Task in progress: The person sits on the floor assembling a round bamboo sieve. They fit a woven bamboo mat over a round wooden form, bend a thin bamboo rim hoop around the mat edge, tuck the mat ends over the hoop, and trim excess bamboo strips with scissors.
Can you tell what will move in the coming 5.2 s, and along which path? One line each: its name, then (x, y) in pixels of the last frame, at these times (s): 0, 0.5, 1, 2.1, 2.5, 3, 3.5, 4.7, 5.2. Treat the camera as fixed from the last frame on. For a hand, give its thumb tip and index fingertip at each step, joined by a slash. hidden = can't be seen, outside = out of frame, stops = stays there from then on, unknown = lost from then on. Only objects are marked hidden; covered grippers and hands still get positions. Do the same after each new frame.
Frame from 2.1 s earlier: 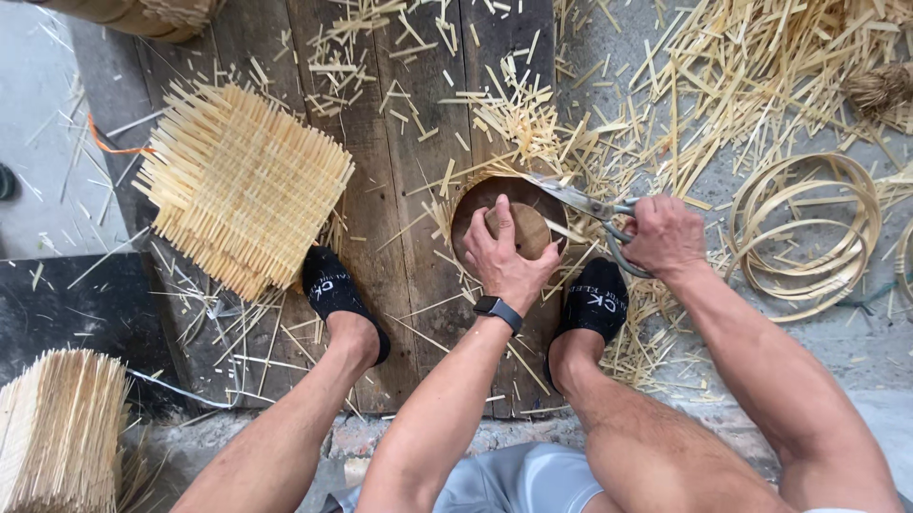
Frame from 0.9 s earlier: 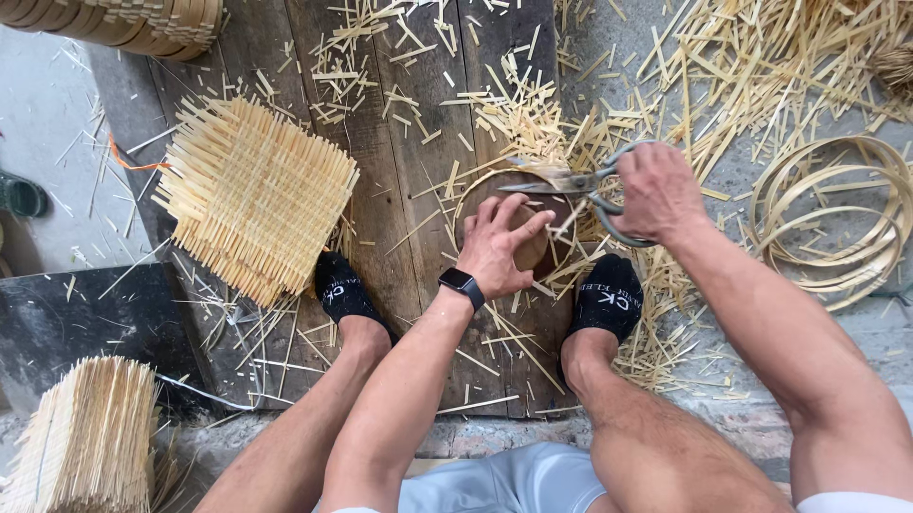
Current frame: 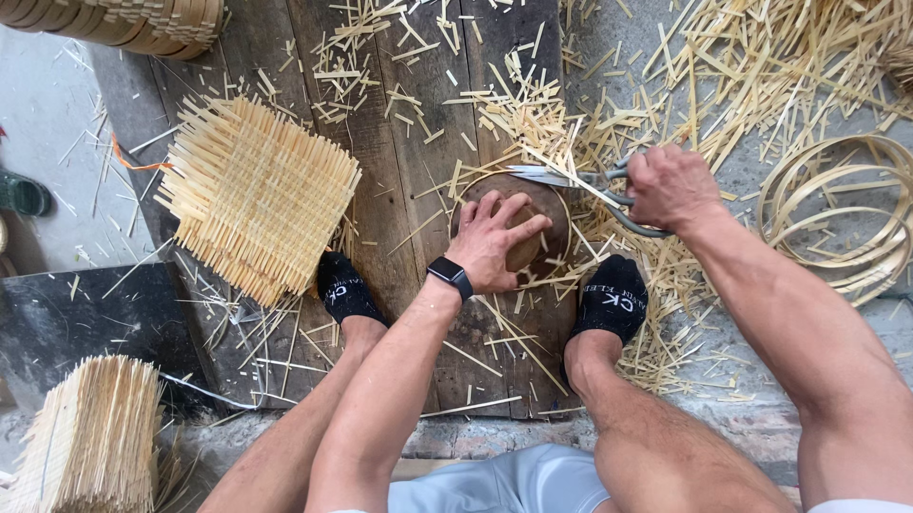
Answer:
large metal scissors: (592, 181) (589, 184) (686, 138) stops
round wooden form: (514, 228) (515, 229) (522, 235) (525, 217) (521, 202) (558, 224) (589, 220) hidden hidden
round woven bamboo sieve: (511, 225) (512, 226) (522, 232) (524, 221) (510, 205) (484, 220) outside stops
woven bamboo mat: (262, 192) (262, 192) (262, 192) (262, 192) (262, 192) (262, 192) (262, 192) (471, 205) (489, 218)
left hand: (507, 280)/(546, 220) (527, 272)/(543, 210) (504, 177)/(494, 176) (497, 253)/(501, 251) (484, 245)/(470, 214) (441, 197)/(450, 195) (465, 130)/(468, 115) (515, 289)/(508, 239) (435, 233)/(423, 222)
right hand: (638, 175)/(653, 181) (621, 193)/(639, 183) (593, 212)/(605, 198) (574, 239)/(577, 246) (566, 226)/(576, 217) (577, 239)/(564, 208) (619, 238)/(600, 216) (563, 201)/(571, 187) (570, 215)/(576, 197)

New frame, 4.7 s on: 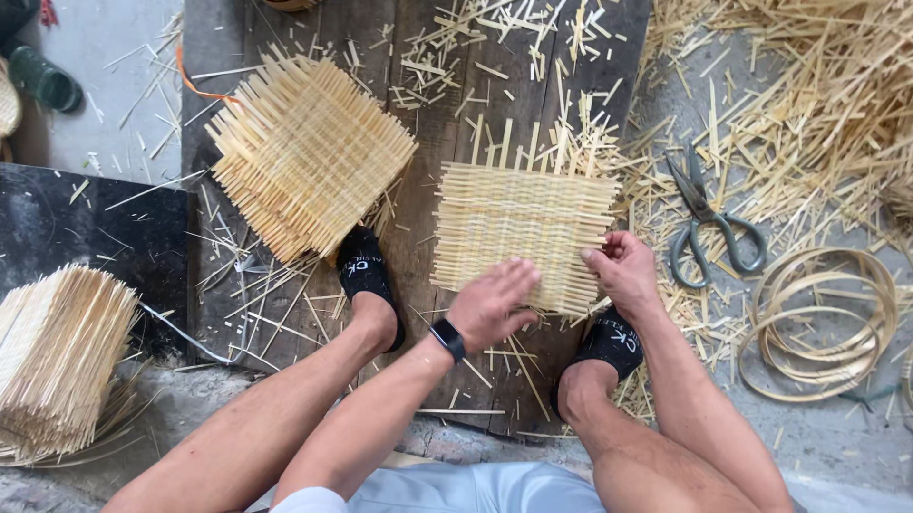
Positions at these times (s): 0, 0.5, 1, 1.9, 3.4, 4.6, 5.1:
woven bamboo mat: (524, 231) (531, 247) (539, 250) stops
thin bamboo rim hoop: hidden hidden (800, 362) (663, 443) (555, 268) (537, 233) (538, 238)
left hand: (530, 317)/(538, 270) (463, 247)/(453, 235) (409, 228)/(379, 210) (586, 249)/(571, 330) (498, 195)/(482, 229) (481, 222)/(475, 211) (483, 230)/(478, 221)
right hand: (588, 250)/(596, 240) (590, 265)/(599, 250) (822, 396)/(862, 426) (594, 333)/(620, 325) (646, 211)/(667, 257) (598, 231)/(604, 223) (599, 235)/(603, 226)

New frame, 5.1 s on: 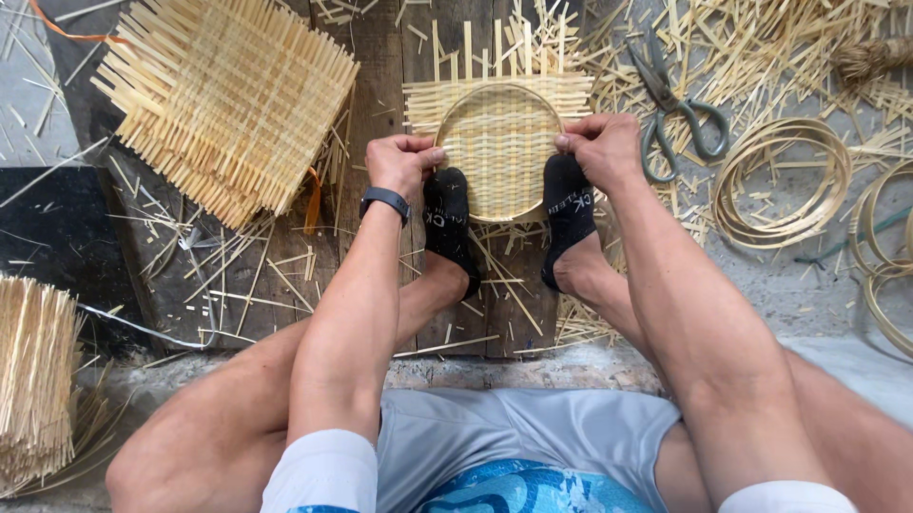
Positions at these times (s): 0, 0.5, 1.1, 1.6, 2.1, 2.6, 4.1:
large metal scissors: (673, 107) (673, 107) (673, 107) (673, 107) (652, 113) (667, 142) (594, 141)
round wooden form: hidden hidden hidden hidden (509, 138) (520, 144) (523, 160)
woven bamboo mat: (499, 145) (510, 133) (504, 159) (533, 125) (507, 139) (516, 145) (515, 165)
thin bamboo rim hoop: (499, 151) (511, 150) (504, 171) (527, 114) hidden hidden (514, 166)
left hand: (440, 151)/(433, 143) (500, 94)/(500, 84) (495, 98)/(492, 106) (504, 140)/(493, 110) (524, 163)/(474, 114) (526, 197)/(531, 119) (514, 209)/(552, 138)
right hand: (561, 137)/(563, 127) (465, 233)/(463, 161) (517, 105)/(526, 128) (737, 126)/(765, 129) (648, 161)/(682, 130) (621, 189)/(625, 183) (620, 145)/(636, 144)

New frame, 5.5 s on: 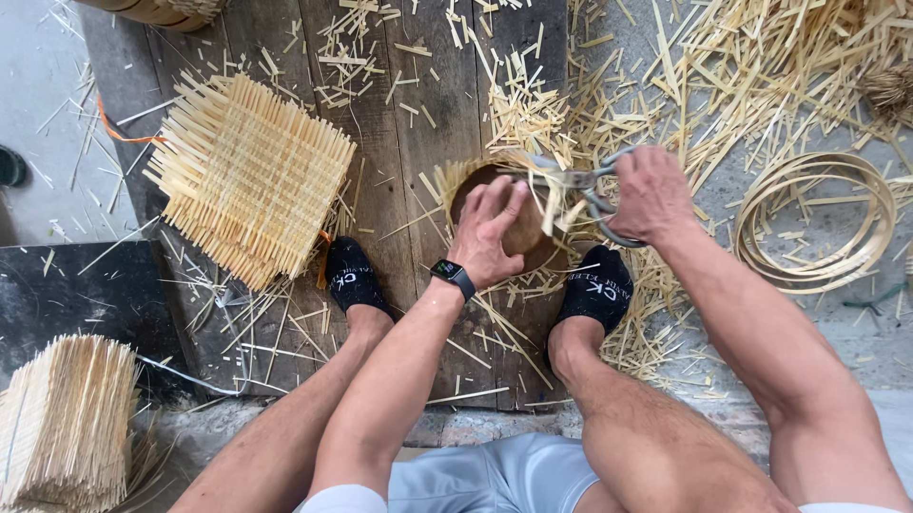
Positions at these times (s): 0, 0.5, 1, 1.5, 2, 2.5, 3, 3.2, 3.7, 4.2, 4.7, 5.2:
large metal scissors: (582, 181) (594, 185) (602, 182) (590, 184) (680, 150) stops
round wooden form: (508, 221) (510, 218) (509, 216) (510, 219) (521, 229) (521, 229) (521, 230) (520, 215) (504, 209) (537, 210) (606, 212) (496, 186)
woven bamboo mat: (506, 217) (509, 213) (508, 217) (509, 220) (509, 223) (527, 232) (519, 228) (518, 215) (500, 206) (519, 188) (421, 3) hidden
thin bamboo rim hoop: (506, 218) (508, 219) (507, 217) (510, 219) (511, 219) (528, 229) (521, 228) (520, 215) (500, 206) (532, 198) (423, 4) hidden
left hand: (516, 254)/(517, 175) (538, 253)/(520, 177) (541, 256)/(534, 186) (511, 271)/(553, 223) (487, 173)/(472, 161) (515, 165)/(509, 164) (470, 218)/(463, 215) (471, 228)/(473, 225) (464, 233)/(463, 220) (481, 198)/(482, 174) (382, 132)/(397, 128) (418, 194)/(397, 171)
right hand: (616, 194)/(641, 177) (627, 187)/(643, 182) (624, 191)/(649, 179) (615, 199)/(645, 177) (653, 197)/(697, 161) (572, 215)/(581, 214) (569, 234)/(576, 238) (572, 238)/(569, 236) (588, 215)/(585, 222) (554, 237)/(564, 191) (640, 232)/(616, 200) (551, 212)/(543, 204)

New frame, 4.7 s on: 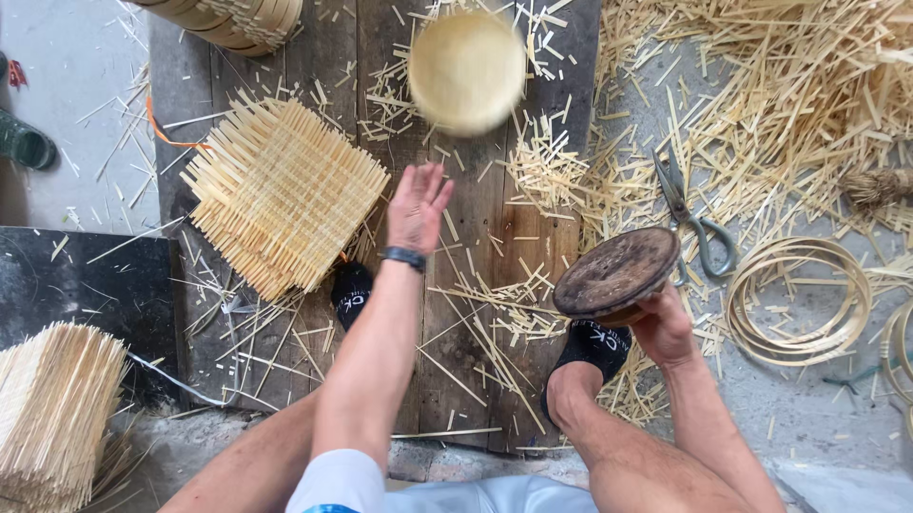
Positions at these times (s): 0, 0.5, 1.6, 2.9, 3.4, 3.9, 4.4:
round wooden form: (618, 274) (516, 237) hidden hidden hidden hidden hidden
woven bamboo mat: (466, 73) hidden hidden outside stops
thin bamboo rim hoop: (466, 73) hidden hidden outside stops
woven bamboo mat: (288, 191) (288, 191) (519, 235) (547, 284) stops
thin bamboo rim hoop: hidden hidden hidden (790, 324) (640, 468) (585, 451) (519, 270)
left hand: (413, 174)/(426, 172) (437, 234)/(421, 210) (457, 243)/(414, 219) (424, 227)/(405, 201) (605, 247)/(597, 336) (495, 289)/(516, 360) (404, 244)/(446, 267)
right hand: (642, 295)/(621, 263) (559, 266)/(551, 257) (577, 254)/(587, 237) (841, 351)/(847, 359) (595, 369)/(606, 363) (529, 392)/(534, 380) (652, 256)/(619, 253)

